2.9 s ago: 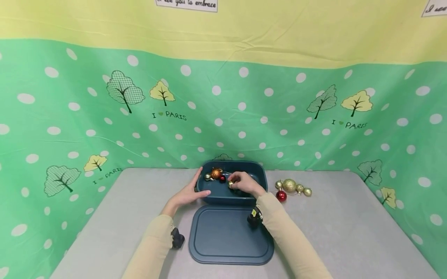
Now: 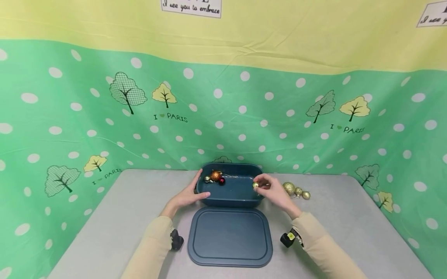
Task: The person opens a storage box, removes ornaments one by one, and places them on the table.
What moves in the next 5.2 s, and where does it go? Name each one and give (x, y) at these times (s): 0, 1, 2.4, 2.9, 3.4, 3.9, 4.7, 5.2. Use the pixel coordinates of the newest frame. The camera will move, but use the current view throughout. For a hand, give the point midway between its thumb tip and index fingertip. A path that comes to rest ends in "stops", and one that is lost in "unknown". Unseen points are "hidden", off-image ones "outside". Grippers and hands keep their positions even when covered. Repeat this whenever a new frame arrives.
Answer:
small shiny gold ball ornament: (256, 185) (282, 187) (291, 198) stops
right hand: (252, 186) (281, 189) (291, 200) (292, 202) (291, 202) (295, 199) (286, 192) (270, 187)

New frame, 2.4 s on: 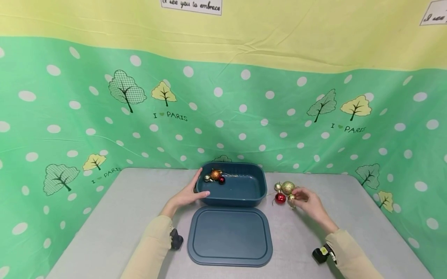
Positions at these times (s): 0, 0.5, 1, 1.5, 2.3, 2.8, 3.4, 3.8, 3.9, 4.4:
right hand: (291, 199) (292, 202) (291, 202) (295, 198) (286, 191) (270, 187) (249, 184) (239, 184) (237, 184) (230, 185)

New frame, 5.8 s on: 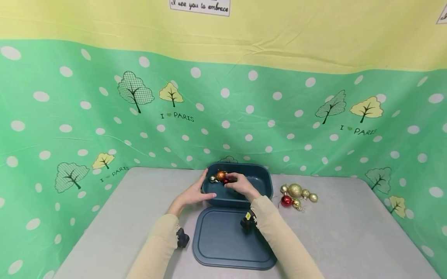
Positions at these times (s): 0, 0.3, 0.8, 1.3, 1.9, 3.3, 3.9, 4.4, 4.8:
small dark red ball ornament: (226, 181) (226, 184) (226, 184) (228, 179) (237, 179) (260, 185) (271, 185) (282, 185) (292, 187)
right hand: (222, 182) (221, 187) (221, 185) (223, 180) (232, 181) (257, 186) (268, 186) (280, 185) (291, 187)

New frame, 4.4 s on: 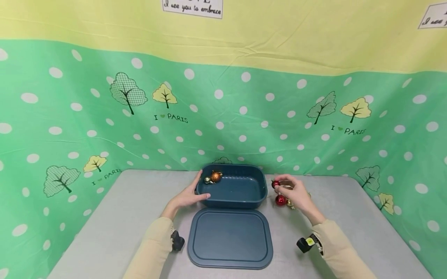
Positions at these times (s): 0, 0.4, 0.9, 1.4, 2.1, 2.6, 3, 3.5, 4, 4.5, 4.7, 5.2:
small dark red ball ornament: (276, 184) (286, 186) (295, 190) (304, 196) (301, 203) stops
right hand: (273, 185) (284, 186) (295, 190) (304, 196) (300, 204) (300, 205) (304, 201) (298, 197) (278, 198) (262, 192) (257, 190) (246, 187)

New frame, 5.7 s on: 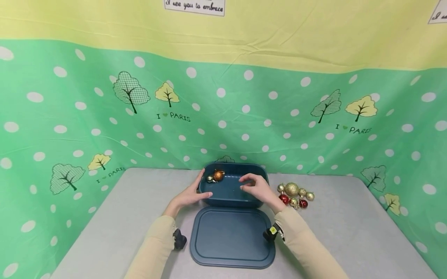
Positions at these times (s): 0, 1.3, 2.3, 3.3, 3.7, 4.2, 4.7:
orange ball ornament: (219, 177) (218, 176) (215, 182) (220, 180) (227, 180) (239, 178) (252, 182)
right hand: (238, 186) (217, 179) (211, 183) (216, 180) (223, 180) (236, 178) (250, 181)

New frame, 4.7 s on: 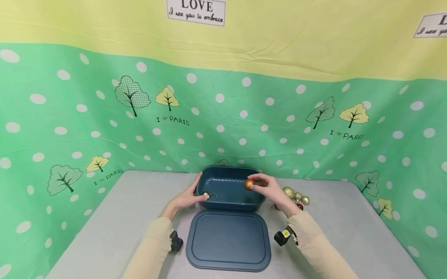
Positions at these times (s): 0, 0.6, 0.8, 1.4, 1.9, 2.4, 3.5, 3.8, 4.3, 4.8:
orange ball ornament: (249, 184) (263, 191) (263, 195) (278, 200) (296, 201) (307, 201) (309, 208) stops
right hand: (247, 183) (261, 191) (262, 195) (277, 199) (296, 200) (308, 200) (310, 209) (311, 208) (315, 200) (299, 198)

